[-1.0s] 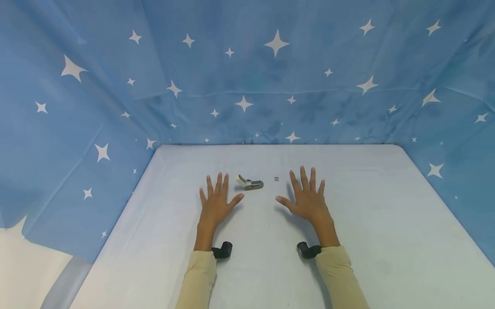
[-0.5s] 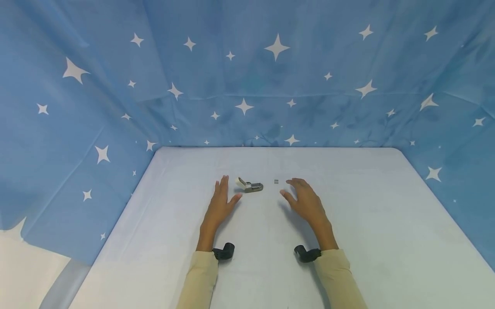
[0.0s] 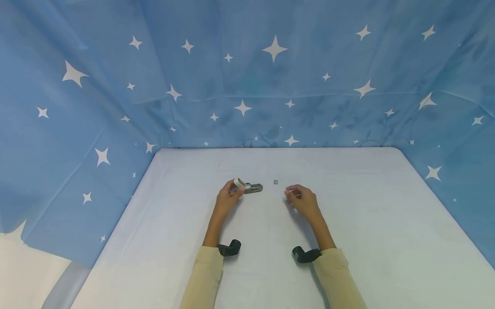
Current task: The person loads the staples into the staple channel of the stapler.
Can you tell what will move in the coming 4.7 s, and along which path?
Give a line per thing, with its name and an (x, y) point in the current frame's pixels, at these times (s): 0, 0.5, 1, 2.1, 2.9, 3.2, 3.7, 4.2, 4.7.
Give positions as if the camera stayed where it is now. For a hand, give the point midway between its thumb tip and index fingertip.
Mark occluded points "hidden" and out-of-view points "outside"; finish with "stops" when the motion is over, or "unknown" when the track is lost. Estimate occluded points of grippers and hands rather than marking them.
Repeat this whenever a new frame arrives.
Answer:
small white and metal stapler: (249, 187) (250, 187) (255, 191) (261, 192) stops
left hand: (244, 184) (246, 183) (252, 186) stops
right hand: (290, 191) (295, 192) (295, 192) (295, 193) (294, 190) (289, 188) (285, 185) stops

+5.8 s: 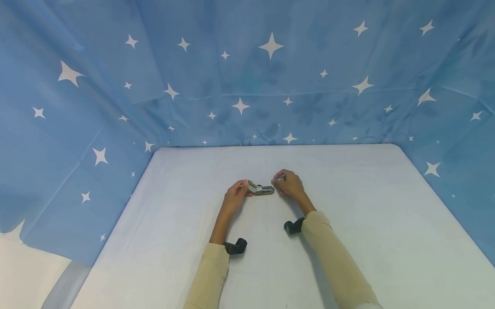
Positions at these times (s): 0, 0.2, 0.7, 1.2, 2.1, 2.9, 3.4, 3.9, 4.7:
short silver strip of staples: (273, 181) (274, 181) (277, 183) (281, 185) (284, 185) (279, 187) (278, 188) (275, 187) (266, 187)
right hand: (278, 180) (280, 179) (283, 180) (287, 178) (289, 177) (288, 182) (287, 183) (281, 182) (271, 187)

